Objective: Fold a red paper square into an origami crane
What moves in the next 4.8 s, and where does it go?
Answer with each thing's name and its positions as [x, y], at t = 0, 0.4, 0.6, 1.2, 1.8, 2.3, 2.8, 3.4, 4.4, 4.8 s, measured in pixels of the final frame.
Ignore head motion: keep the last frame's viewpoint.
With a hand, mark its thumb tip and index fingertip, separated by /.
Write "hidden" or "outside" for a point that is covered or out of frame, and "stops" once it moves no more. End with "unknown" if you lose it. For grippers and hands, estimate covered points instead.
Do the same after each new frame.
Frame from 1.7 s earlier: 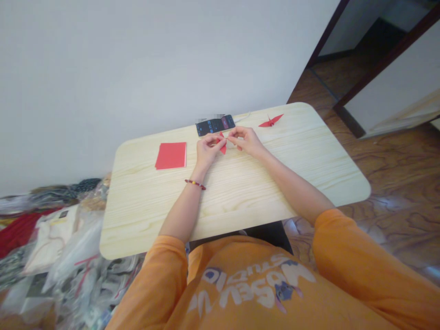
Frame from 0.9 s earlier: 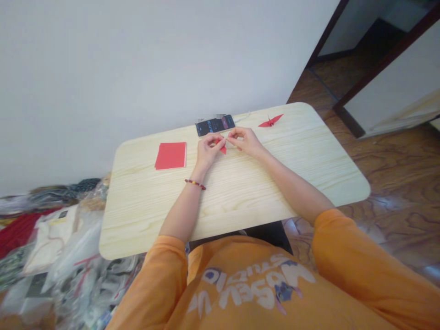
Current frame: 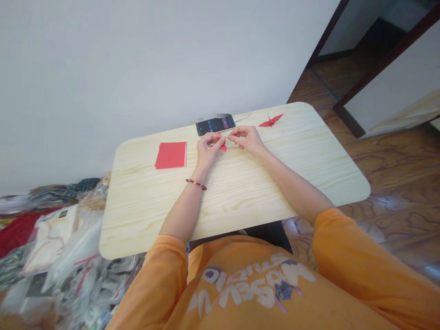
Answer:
red origami crane: [222, 144] [224, 144] [224, 141] [225, 137] [226, 138] [228, 138] [229, 135] [228, 137] [234, 128] [265, 123]
left hand: [226, 137]/[223, 139] [227, 138]/[224, 140] [224, 137]/[223, 138] [229, 141]/[221, 130] [229, 142]/[222, 130] [226, 139]/[223, 131] [223, 138]/[218, 132] [222, 138]/[218, 132] [229, 138]/[230, 134] [240, 137]/[242, 132]
right hand: [228, 137]/[230, 138] [226, 138]/[230, 139] [227, 136]/[231, 137] [229, 132]/[234, 133] [229, 129]/[233, 135] [228, 135]/[231, 129] [230, 133]/[235, 131] [235, 133]/[236, 125] [237, 127]/[237, 126] [266, 123]/[266, 121]

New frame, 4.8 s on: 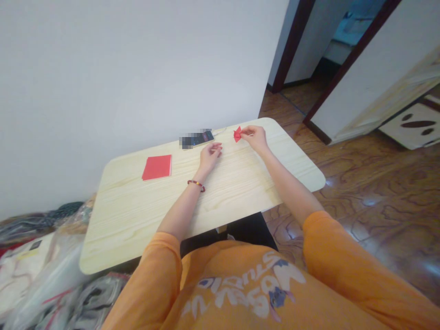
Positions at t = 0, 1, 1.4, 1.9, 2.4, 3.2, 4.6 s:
red origami crane: [238, 135] [249, 143] stops
red paper sheet: [157, 167] [157, 167] [157, 167] [157, 167] [156, 165] [159, 159] [196, 151]
left hand: [220, 148]/[221, 145] [222, 149]/[223, 144] [202, 149]/[203, 145] [177, 162]/[168, 153] [173, 160]/[170, 164] [171, 162]/[169, 165] [198, 149]/[196, 148]
right hand: [240, 135]/[239, 134] [248, 139]/[249, 136] [220, 137]/[219, 137] [188, 156]/[186, 156] [189, 160]/[185, 158] [190, 160]/[186, 158] [209, 147]/[205, 138]

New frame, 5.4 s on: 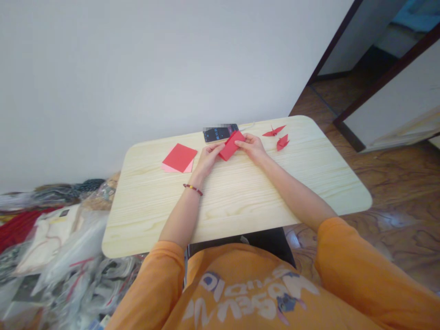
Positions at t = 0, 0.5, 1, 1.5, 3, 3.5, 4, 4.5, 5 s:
red paper sheet: [232, 146] [233, 145] [233, 149] [233, 150] [234, 157] [234, 156] [231, 153] stops
right hand: [234, 143]/[238, 141] [233, 144]/[236, 134] [232, 147]/[233, 140] [232, 149]/[232, 143] [232, 150]/[234, 148] [232, 149]/[232, 147] [230, 153]/[229, 150] [229, 155]/[230, 153] [228, 154]/[230, 153]

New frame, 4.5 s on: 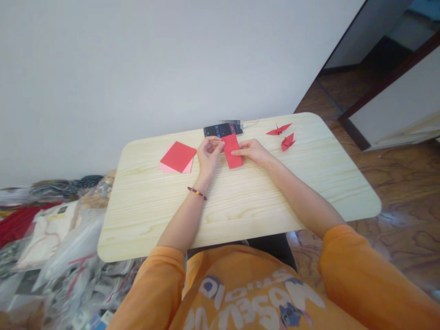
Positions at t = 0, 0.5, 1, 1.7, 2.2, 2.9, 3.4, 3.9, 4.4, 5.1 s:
red paper sheet: [232, 151] [233, 151] [231, 148] [231, 148] [232, 147] [231, 145] [231, 145] [232, 148] [232, 149] [225, 144]
left hand: [226, 142]/[221, 140] [227, 143]/[226, 140] [227, 147]/[224, 137] [226, 147]/[223, 137] [228, 150]/[226, 140] [228, 152]/[225, 138] [228, 153]/[225, 138] [230, 154]/[227, 140] [230, 155]/[226, 143] [223, 150]/[218, 138]
right hand: [230, 154]/[231, 152] [230, 154]/[232, 153] [230, 156]/[233, 153] [229, 157]/[233, 153] [229, 155]/[234, 153] [230, 157]/[233, 153] [230, 157]/[233, 153] [233, 144]/[236, 146] [230, 143]/[241, 154] [234, 140]/[237, 149]

